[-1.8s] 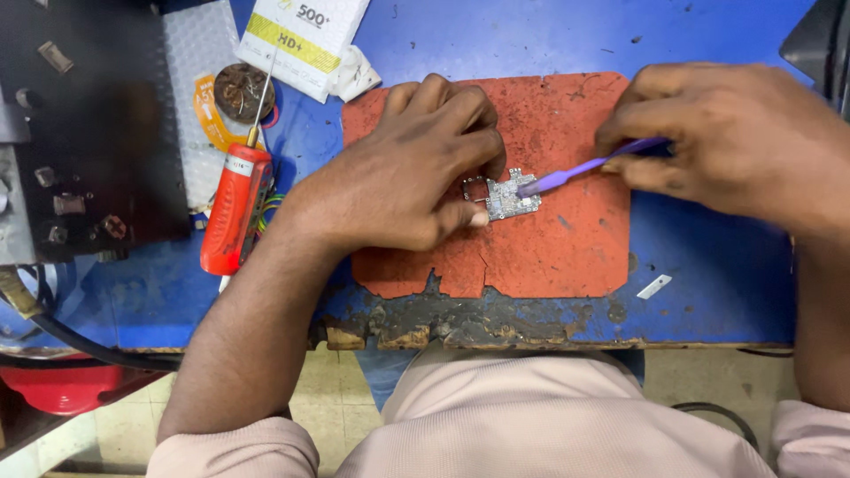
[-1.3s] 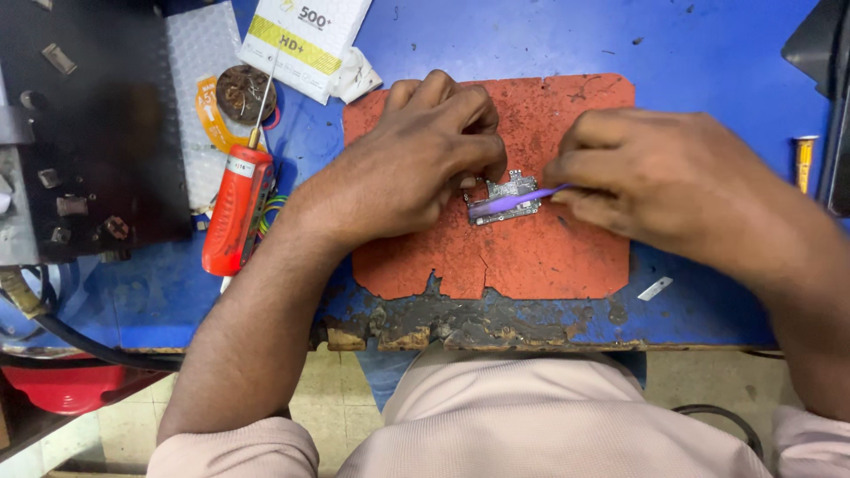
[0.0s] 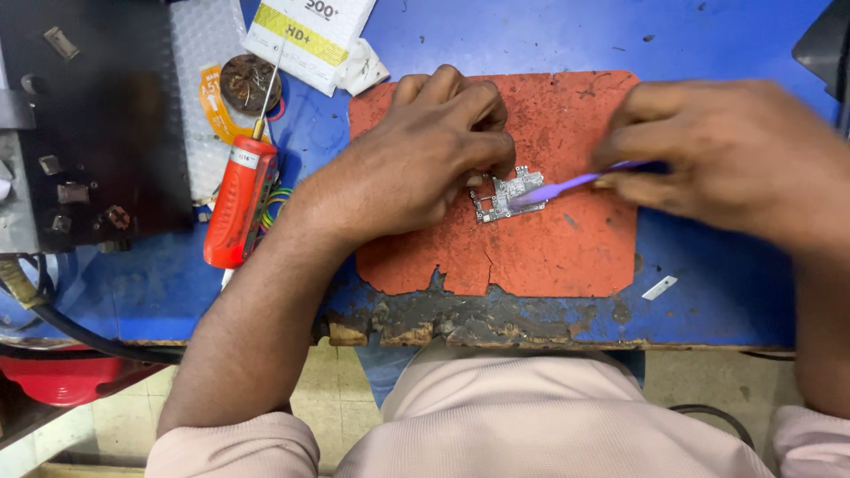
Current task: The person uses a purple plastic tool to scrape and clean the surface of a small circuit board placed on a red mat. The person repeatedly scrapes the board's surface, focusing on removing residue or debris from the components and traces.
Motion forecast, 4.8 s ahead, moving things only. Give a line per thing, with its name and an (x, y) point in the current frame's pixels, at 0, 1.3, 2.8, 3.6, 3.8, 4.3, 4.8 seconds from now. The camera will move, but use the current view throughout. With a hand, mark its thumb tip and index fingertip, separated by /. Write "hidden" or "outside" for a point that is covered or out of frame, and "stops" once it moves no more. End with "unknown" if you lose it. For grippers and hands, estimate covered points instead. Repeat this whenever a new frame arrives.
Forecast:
purple plastic brush: (574, 183) (580, 169) (539, 179) (535, 184) (557, 171) (535, 183) (568, 170)
left hand: (477, 184)/(499, 172) (472, 183)/(495, 174) (460, 181)/(487, 179) (466, 180)/(493, 178) (471, 182)/(493, 179) (457, 182)/(494, 176) (464, 181)/(490, 175)
right hand: (607, 190)/(594, 160) (621, 177)/(615, 156) (609, 176)/(588, 172) (611, 199)/(586, 183) (616, 183)/(599, 169) (615, 202)/(580, 184) (627, 164)/(610, 157)

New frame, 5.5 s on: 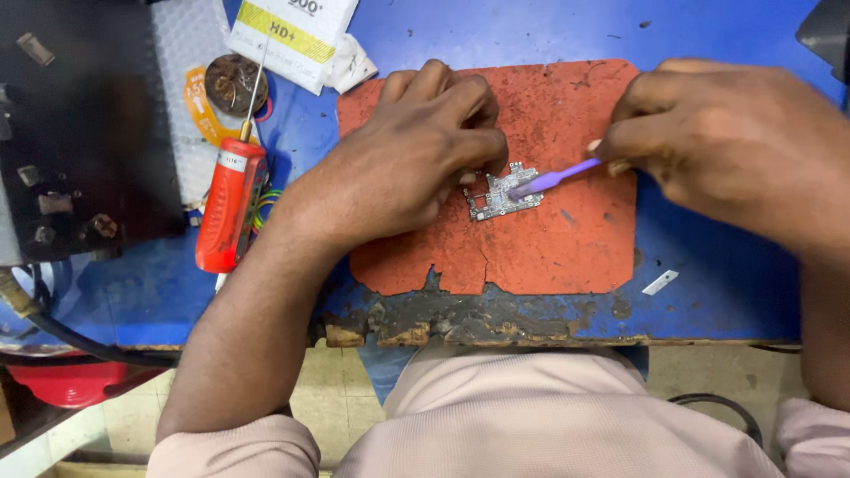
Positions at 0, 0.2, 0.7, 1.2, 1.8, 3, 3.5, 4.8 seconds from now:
purple plastic brush: (571, 171) (539, 191) (575, 181) (540, 190) (532, 170) (561, 164) (536, 173) (560, 162)
right hand: (637, 157)/(609, 155) (614, 206)/(579, 184) (654, 168)/(610, 169) (625, 202)/(578, 177) (605, 180)/(593, 163) (626, 160)/(610, 151) (601, 172)/(588, 169) (622, 154)/(608, 146)

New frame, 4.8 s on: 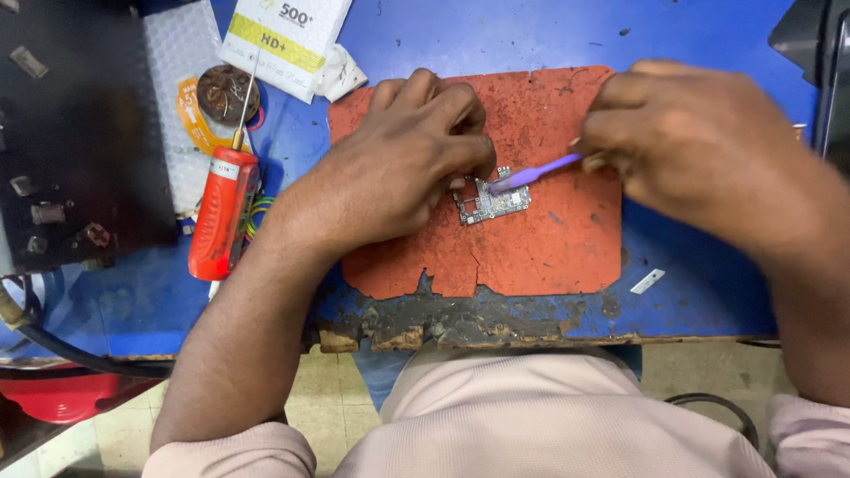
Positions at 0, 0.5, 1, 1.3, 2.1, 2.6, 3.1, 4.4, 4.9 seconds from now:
purple plastic brush: (549, 167) (522, 186) (550, 173) (555, 177) (524, 189) (546, 179) (523, 189) (536, 180) (523, 191)
right hand: (608, 158)/(594, 150) (596, 195)/(572, 183) (611, 166)/(593, 160) (616, 171)/(601, 165) (597, 199)/(562, 180) (604, 180)/(589, 170) (597, 198)/(563, 179) (600, 190)/(572, 171) (581, 196)/(559, 185)

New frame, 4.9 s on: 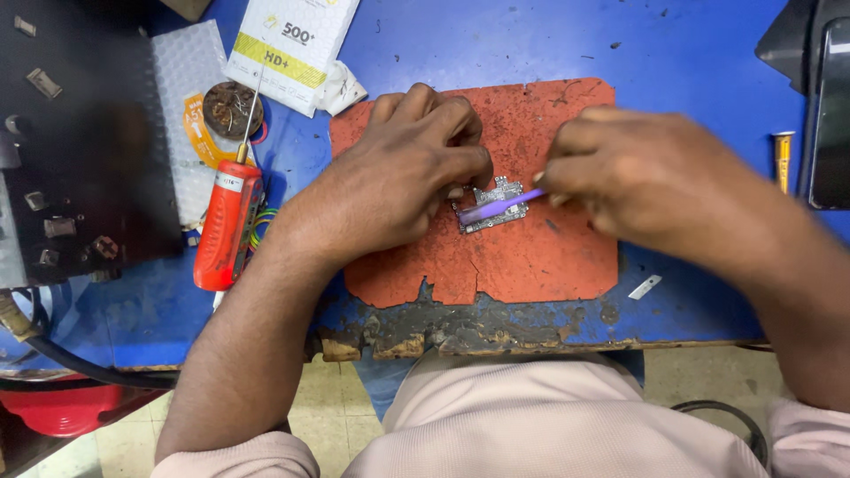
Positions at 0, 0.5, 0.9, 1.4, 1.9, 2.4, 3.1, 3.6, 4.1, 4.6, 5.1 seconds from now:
purple plastic brush: (519, 199) (535, 184) (517, 200) (527, 194) (533, 185) (522, 193) (538, 186) (537, 185) (522, 189) (539, 180) (521, 185)
right hand: (576, 204)/(554, 192) (594, 195)/(571, 178) (591, 211)/(555, 193) (593, 204)/(568, 187) (598, 194)/(573, 179) (587, 199)/(567, 188) (603, 188)/(578, 179) (597, 196)/(577, 182) (595, 198)/(572, 187) (588, 186)/(576, 172) (595, 203)/(565, 183)

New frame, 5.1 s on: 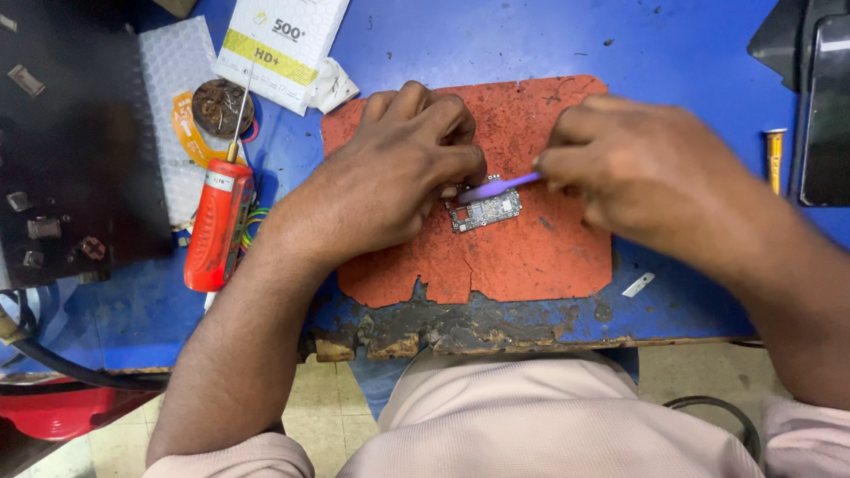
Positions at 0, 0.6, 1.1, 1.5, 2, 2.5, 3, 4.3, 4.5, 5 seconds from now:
purple plastic brush: (517, 182) (536, 170) (514, 182) (514, 184) (536, 174) (525, 180) (507, 191) (492, 138) (502, 136) (501, 167)
right hand: (591, 199)/(560, 179) (588, 172)/(576, 159) (587, 196)/(556, 176) (587, 201)/(553, 178) (591, 173)/(580, 161) (590, 195)/(562, 174) (583, 208)/(549, 179) (515, 113)/(524, 93) (523, 116)/(534, 96) (529, 136)/(549, 124)

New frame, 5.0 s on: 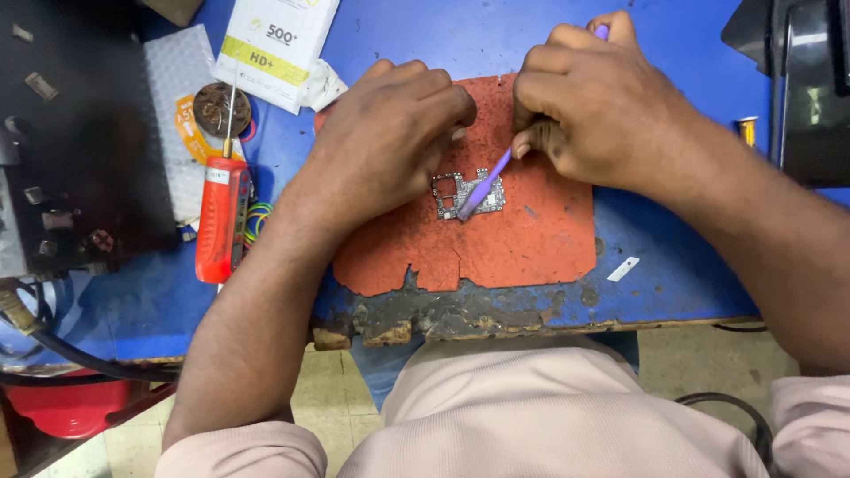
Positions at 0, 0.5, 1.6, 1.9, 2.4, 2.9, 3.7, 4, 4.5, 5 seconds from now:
purple plastic brush: (497, 170) (527, 150) (516, 156) (523, 152) (503, 181) (525, 153) (530, 144) (533, 141) (498, 184) (514, 158)
left hand: (443, 138)/(460, 123) (451, 138)/(457, 124) (450, 178)/(460, 168) (446, 178)/(454, 169) (440, 182)/(444, 174) stops
right hand: (522, 139)/(539, 126) (550, 128)/(555, 111) (542, 133)/(554, 113) (544, 131)/(559, 109) (531, 156)/(548, 135) (543, 139)/(557, 118) (549, 126)/(567, 103) (553, 121)/(567, 100) (533, 155)/(535, 137) (537, 144)/(545, 124)

